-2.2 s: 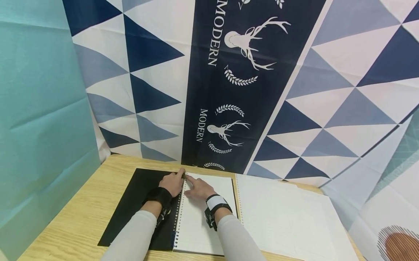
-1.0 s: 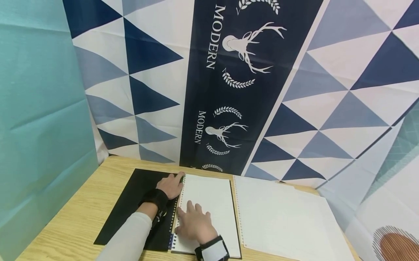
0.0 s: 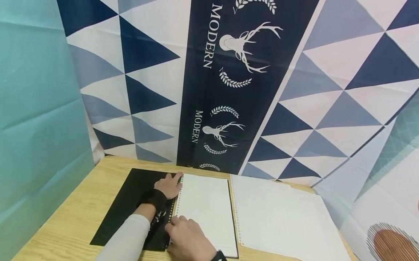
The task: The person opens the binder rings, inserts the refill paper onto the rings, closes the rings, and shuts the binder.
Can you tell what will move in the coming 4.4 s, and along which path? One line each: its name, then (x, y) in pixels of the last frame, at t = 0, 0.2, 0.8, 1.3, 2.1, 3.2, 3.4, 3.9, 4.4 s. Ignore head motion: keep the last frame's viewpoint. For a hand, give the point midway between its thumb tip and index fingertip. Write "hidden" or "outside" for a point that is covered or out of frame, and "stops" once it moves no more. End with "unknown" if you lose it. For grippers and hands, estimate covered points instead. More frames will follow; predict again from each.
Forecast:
left hand: (189, 179) (188, 184) (184, 212) (182, 212) (181, 219) (181, 225) stops

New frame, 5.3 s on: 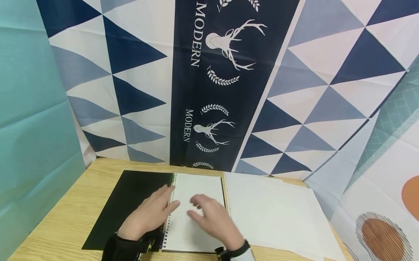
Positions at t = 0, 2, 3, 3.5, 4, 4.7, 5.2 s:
white punched refill sheet: (297, 217) (297, 217) hidden hidden hidden (275, 196) (258, 192)
left hand: (184, 197) (263, 255) (259, 260) (257, 258) (258, 236) (246, 219) (237, 211)

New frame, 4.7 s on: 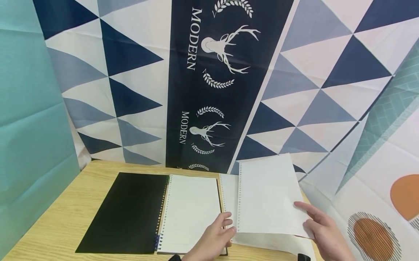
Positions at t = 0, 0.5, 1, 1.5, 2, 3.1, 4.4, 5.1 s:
white punched refill sheet: (270, 197) (253, 193) (237, 192) (215, 197) (196, 201) (192, 202) (193, 202) (192, 206)
left hand: (241, 220) (232, 212) (216, 211) (196, 208) (176, 207) (169, 212) (170, 218) (171, 217)
right hand: (304, 212) (288, 206) (271, 203) (248, 204) (228, 208) (222, 207) (222, 207) (222, 211)

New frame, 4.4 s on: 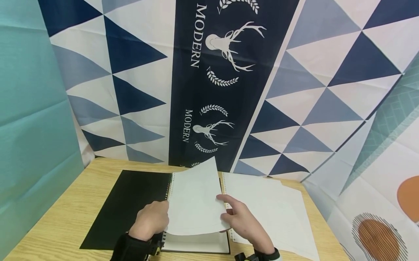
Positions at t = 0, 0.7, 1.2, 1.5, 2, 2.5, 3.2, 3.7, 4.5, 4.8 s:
white punched refill sheet: (196, 201) (195, 204) (195, 207) stops
left hand: (173, 216) (174, 215) (175, 217) (175, 219) (173, 224) (171, 225) (170, 228) (170, 228) (169, 236) (169, 238)
right hand: (225, 206) (225, 210) (226, 213) (226, 216) (225, 219) (225, 220) (225, 220) (226, 220) (227, 224) (226, 225)

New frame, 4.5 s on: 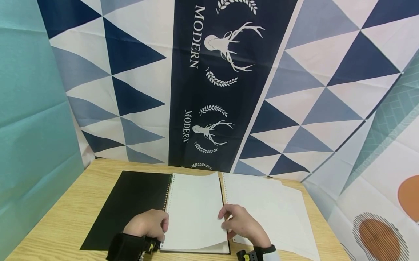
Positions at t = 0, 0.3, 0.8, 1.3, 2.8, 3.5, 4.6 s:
left hand: (169, 236) (169, 239) (168, 237) (166, 235) (168, 238) (168, 240) (187, 187)

